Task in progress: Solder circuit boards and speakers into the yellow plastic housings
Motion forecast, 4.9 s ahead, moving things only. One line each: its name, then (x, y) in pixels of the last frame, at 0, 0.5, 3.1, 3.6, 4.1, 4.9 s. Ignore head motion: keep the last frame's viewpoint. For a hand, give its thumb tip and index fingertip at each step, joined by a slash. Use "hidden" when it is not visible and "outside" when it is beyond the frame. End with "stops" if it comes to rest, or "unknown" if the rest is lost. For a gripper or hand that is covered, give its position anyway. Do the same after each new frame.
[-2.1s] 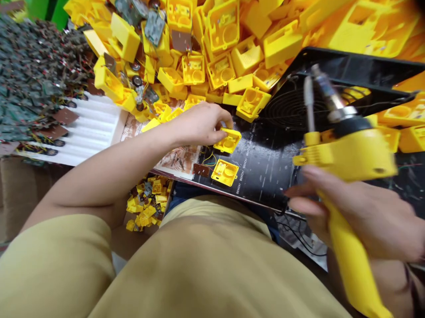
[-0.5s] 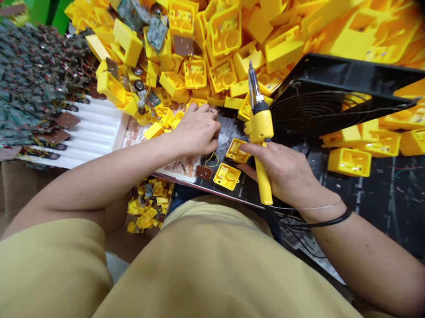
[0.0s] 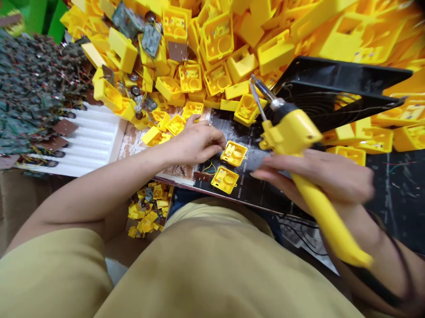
yellow soldering gun: (302, 163) (323, 201) hidden (332, 193) (315, 199) (317, 200)
left hand: (217, 147)/(220, 150) (221, 150)/(218, 155) (208, 142)/(205, 143) (229, 142)/(228, 145) (224, 142)/(224, 145) (227, 143)/(225, 146)
right hand: (260, 174)/(260, 165) (301, 204)/(328, 174) unknown

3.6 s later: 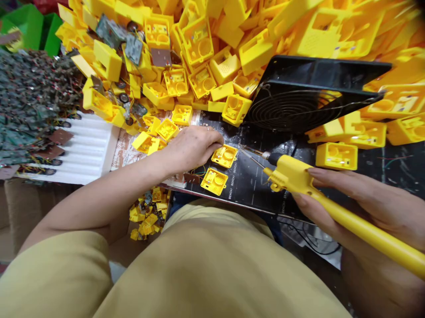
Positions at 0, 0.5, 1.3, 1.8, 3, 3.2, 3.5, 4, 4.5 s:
yellow soldering gun: (312, 193) (296, 199) (298, 201) (296, 200) (148, 140) (173, 139) (194, 136) (193, 135) (216, 144)
yellow plastic housing: (155, 147) (155, 147) (155, 147) hidden (158, 150) (174, 156) (185, 156) (193, 150) (193, 158)
left hand: (217, 144)/(218, 146) (212, 144)/(214, 146) (216, 145)/(214, 148) (211, 130)/(211, 130) (140, 168)/(144, 169) (156, 161)/(159, 159) (172, 156)/(175, 157) (175, 153)/(180, 154) (177, 154)/(181, 156)
right hand: (293, 193)/(306, 172) (275, 196)/(285, 186) (278, 201)/(286, 201) (265, 216)/(274, 178) (158, 155)/(144, 151) (167, 164)/(161, 148) (186, 164)/(178, 147) (183, 163)/(180, 144) (197, 163)/(191, 148)

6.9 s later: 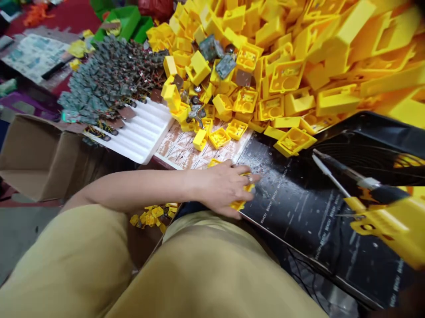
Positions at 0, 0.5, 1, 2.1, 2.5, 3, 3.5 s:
yellow soldering gun: hidden hidden (313, 206) (278, 186) (264, 182) (251, 179) (275, 187)
yellow plastic housing: (201, 140) (197, 140) (240, 184) (242, 187) (239, 182) stops
yellow plastic housing: (219, 138) (219, 138) (219, 138) (257, 192) stops
left hand: (237, 219)/(243, 200) (197, 144)/(197, 126) (236, 175)/(232, 167) (227, 192)/(242, 184) (126, 112)/(125, 114) (155, 116)/(165, 118) (199, 184)/(200, 189)

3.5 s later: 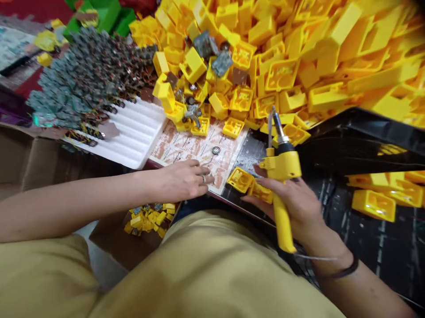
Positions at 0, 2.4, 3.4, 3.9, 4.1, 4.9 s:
yellow soldering gun: (280, 184) (330, 240) (330, 231) (314, 231) (314, 232) hidden
left hand: (202, 187)/(203, 191) (231, 178)/(227, 179) (235, 169)/(234, 170) (238, 171)/(232, 172) stops
right hand: (248, 197)/(257, 184) (310, 238)/(322, 238) (309, 226)/(316, 223) (300, 226)/(304, 229) (300, 227)/(308, 231) unknown

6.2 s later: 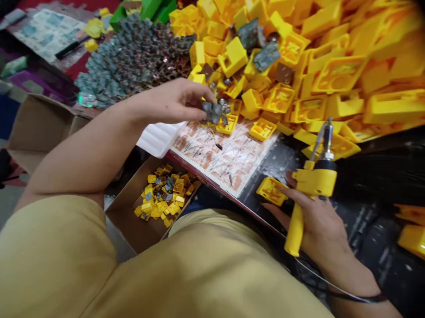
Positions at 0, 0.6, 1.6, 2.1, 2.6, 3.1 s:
yellow soldering gun: (307, 194) (312, 195) (344, 243) (372, 285) (370, 283) (391, 271)
right hand: (272, 203)/(277, 189) (280, 205)/(287, 193) unknown

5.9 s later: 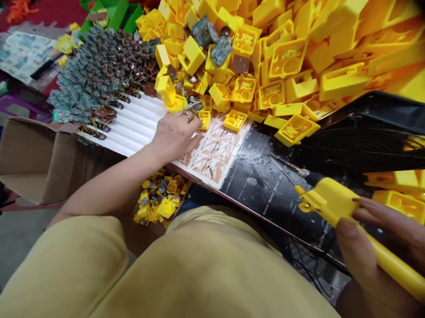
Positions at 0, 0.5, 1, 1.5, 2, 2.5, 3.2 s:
yellow soldering gun: hidden hidden hidden (262, 166) (258, 170) (272, 161) (268, 170)
yellow plastic housing: (203, 119) (238, 175) (240, 176) (239, 172) (227, 174) (227, 168) (231, 164)
green circuit board with wired speaker: (193, 107) (230, 166) (235, 171) (231, 174) (223, 165) (207, 166) hidden
left hand: (199, 139)/(198, 134) (232, 188)/(225, 183) (246, 162)/(246, 163) (237, 163)/(238, 160) (236, 150)/(235, 152) (227, 162)/(226, 163) (226, 169)/(225, 171)

